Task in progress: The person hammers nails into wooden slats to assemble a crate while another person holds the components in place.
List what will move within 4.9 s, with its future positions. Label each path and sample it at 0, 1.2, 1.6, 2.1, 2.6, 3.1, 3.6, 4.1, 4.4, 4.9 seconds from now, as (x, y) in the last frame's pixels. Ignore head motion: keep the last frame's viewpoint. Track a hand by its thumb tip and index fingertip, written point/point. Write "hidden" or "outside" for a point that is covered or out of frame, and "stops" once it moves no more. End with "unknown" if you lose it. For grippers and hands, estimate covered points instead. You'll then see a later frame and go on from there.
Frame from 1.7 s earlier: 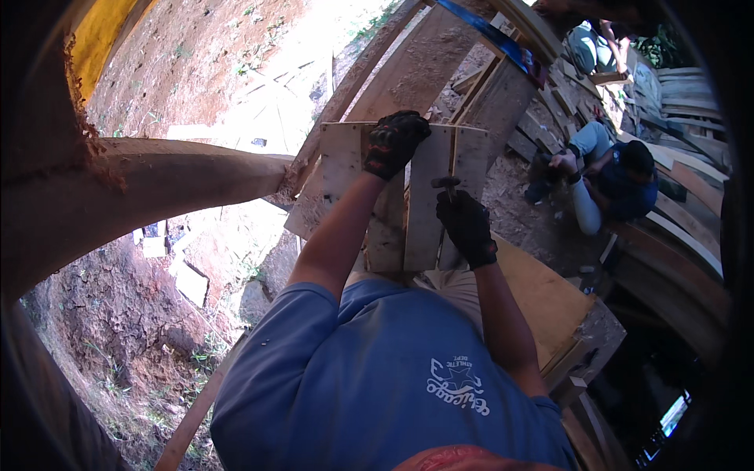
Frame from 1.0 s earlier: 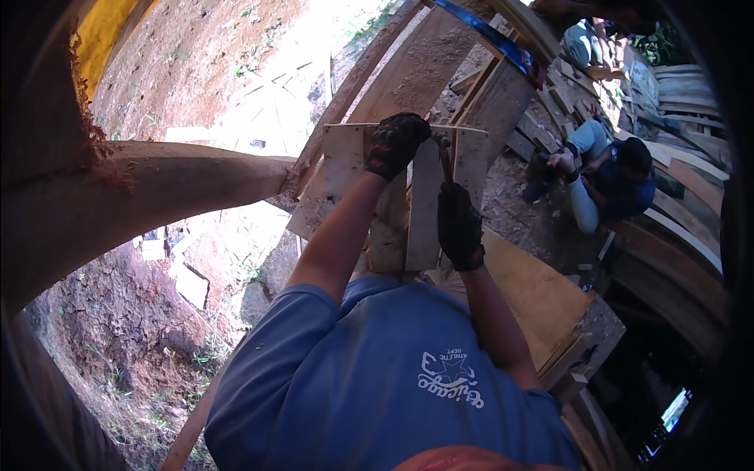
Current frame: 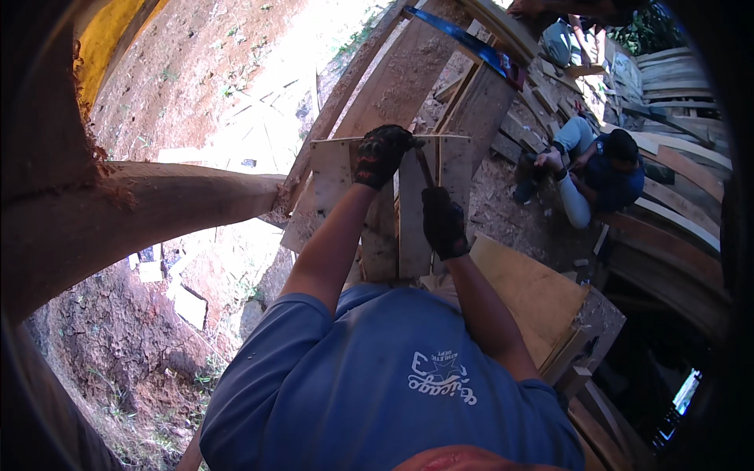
claw hammer with wooden handle: (426, 173) (441, 170) (435, 175) (428, 174) (435, 183) (439, 175) (433, 190) (419, 188) stops
left hand: (404, 144)/(407, 139) (412, 144)/(406, 136) (407, 143)/(406, 137) (406, 148)/(403, 138) (410, 145)/(406, 139) (409, 144)/(405, 140) (397, 146)/(393, 122) (402, 148)/(408, 142) (399, 143)/(406, 136) (388, 143)/(393, 135)
right hand: (430, 201)/(428, 196) (435, 201)/(431, 196) (431, 203)/(428, 198) (430, 204)/(426, 198) (438, 215)/(432, 210) (433, 205)/(430, 200) (432, 217)/(429, 211) (416, 210)/(418, 210) stops

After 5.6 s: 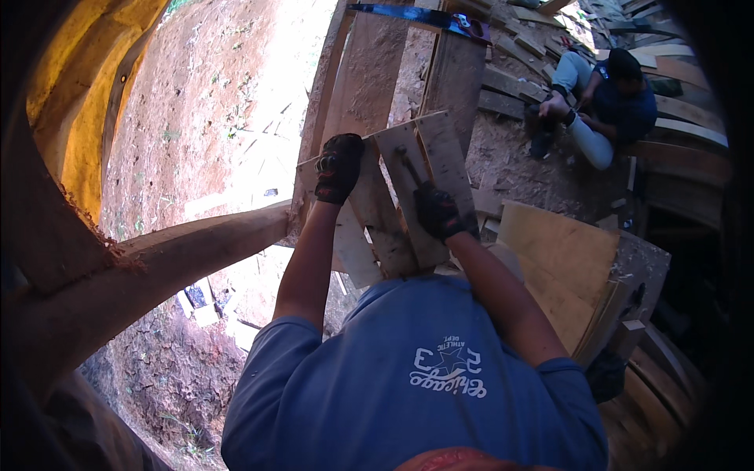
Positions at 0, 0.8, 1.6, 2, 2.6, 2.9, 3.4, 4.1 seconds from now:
claw hammer with wooden handle: (413, 174) (414, 172) (422, 199) (425, 204) (393, 107) (382, 117) stops
left hand: (358, 147)/(359, 142) (385, 194)/(388, 189) (421, 240)/(414, 216) (426, 242)/(419, 215) (386, 197)/(344, 151) (386, 199)/(345, 154) unknown
right hand: (417, 195)/(422, 194) (418, 191)/(423, 192) (430, 239)/(418, 232) (431, 236)/(425, 234) (395, 129)/(404, 130) stops

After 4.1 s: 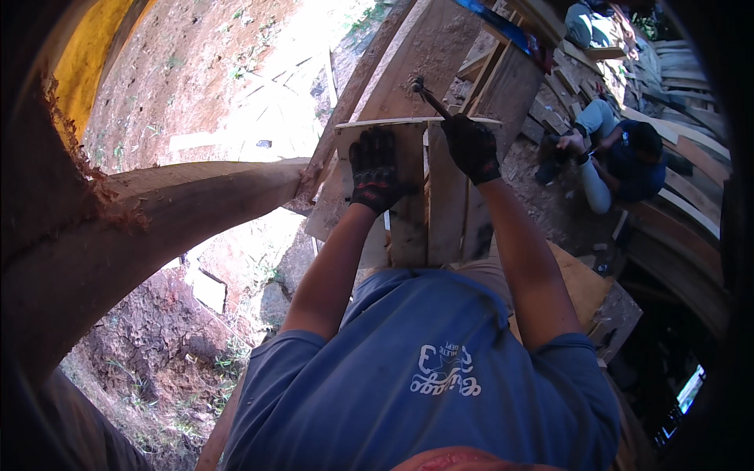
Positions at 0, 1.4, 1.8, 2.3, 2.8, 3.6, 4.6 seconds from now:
claw hammer with wooden handle: (437, 106) (431, 93) (435, 96) (429, 102) (457, 154) (451, 155) (469, 165)
left hand: (416, 187)/(388, 128) (416, 186)/(388, 130) (417, 164)/(404, 127) (438, 130)/(439, 123) (435, 127)/(434, 125) (431, 127)/(432, 121) (438, 136)/(434, 117)
right hand: (447, 123)/(453, 128) (443, 116)/(448, 116) (442, 119)/(448, 122) (437, 131)/(440, 127) (462, 180)/(465, 179) (455, 180)/(457, 178) (470, 192)/(469, 190)

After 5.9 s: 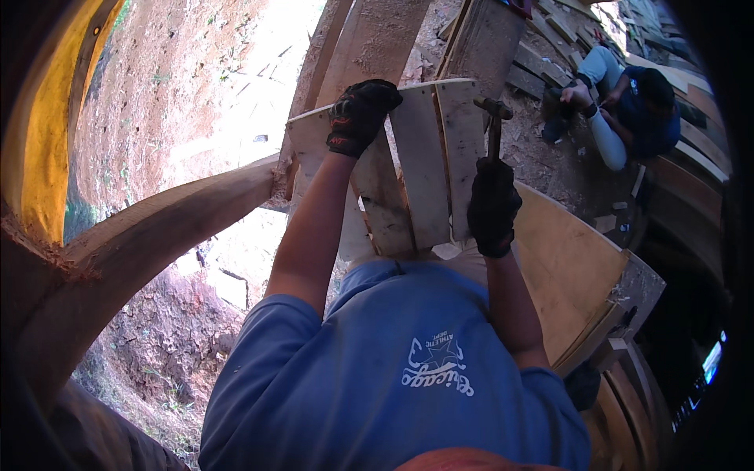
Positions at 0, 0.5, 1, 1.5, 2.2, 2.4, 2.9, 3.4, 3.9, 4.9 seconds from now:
claw hammer with wooden handle: (494, 140) (513, 152) (434, 128) (424, 125) (439, 124) (416, 128) (447, 127) (429, 124) (448, 124) (430, 126)
left hand: (389, 103)/(393, 99) (385, 98)/(389, 95) (403, 114)/(392, 85) (397, 102)/(396, 96) (400, 101)/(397, 94) (399, 101)/(396, 96) (395, 100)/(398, 95) (395, 98)/(397, 95) (398, 102)/(398, 92) (397, 122)/(361, 91)
right hand: (480, 173)/(482, 164) (497, 187)/(498, 176) (436, 160)/(437, 160) (431, 156)/(434, 149) (441, 154)/(444, 152) (426, 156)/(429, 151) (440, 156)/(444, 146) (436, 154)/(440, 145) (448, 154)/(447, 150) (430, 156)/(432, 152)

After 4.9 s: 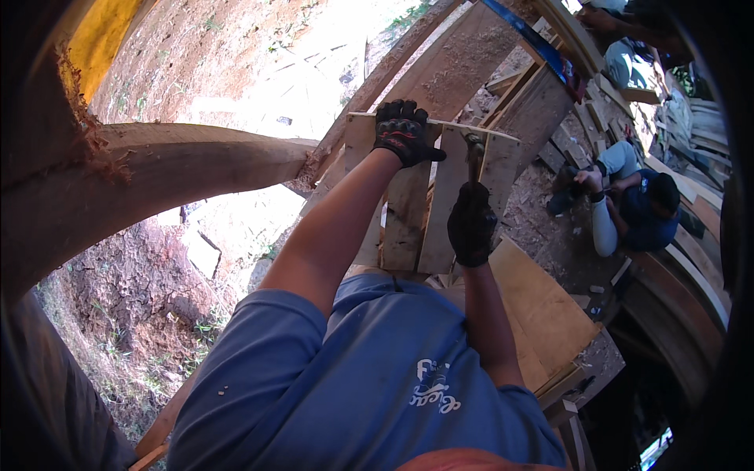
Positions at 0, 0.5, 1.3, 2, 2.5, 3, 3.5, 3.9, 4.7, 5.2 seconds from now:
claw hammer with wooden handle: (474, 167) (474, 162) (463, 161) (460, 160) (474, 160) (487, 160) (521, 180) (514, 176) (496, 160) (523, 181)
right hand: (465, 193)/(467, 190) (467, 192)/(470, 189) (464, 191)/(467, 187) (463, 186)/(464, 181) (471, 189)/(474, 184) (475, 185)/(477, 179) (497, 200)/(502, 193) (489, 196)/(490, 193) (479, 191)/(481, 187) (487, 196)/(491, 190)

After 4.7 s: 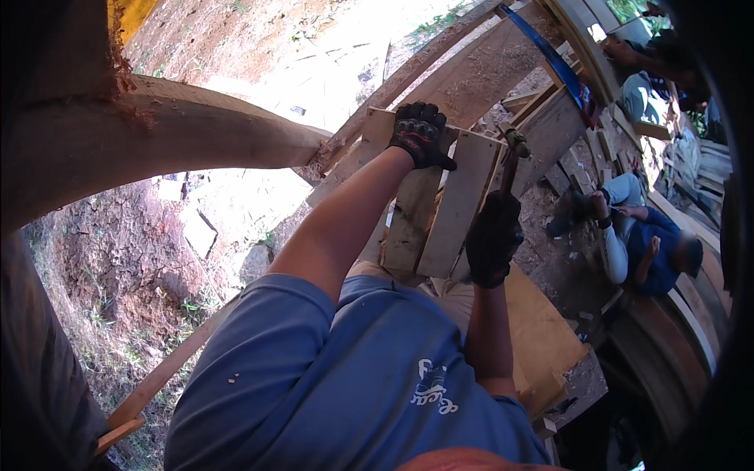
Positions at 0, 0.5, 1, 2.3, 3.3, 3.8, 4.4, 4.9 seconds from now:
claw hammer with wooden handle: (509, 172) (533, 196) (530, 197) (518, 195) (486, 163) (524, 170) (523, 206) (465, 165)
left hand: (453, 164)/(440, 121) (453, 164)/(440, 124) (454, 163)/(442, 121) (453, 163)/(442, 121) (437, 164)/(442, 118) stops
right hand: (489, 200)/(492, 196) (497, 205)/(501, 200) (497, 197)/(500, 196) (489, 198)/(492, 197) (477, 186)/(482, 186) (494, 197)/(494, 200) (488, 200)/(490, 199) (466, 191)/(467, 192)

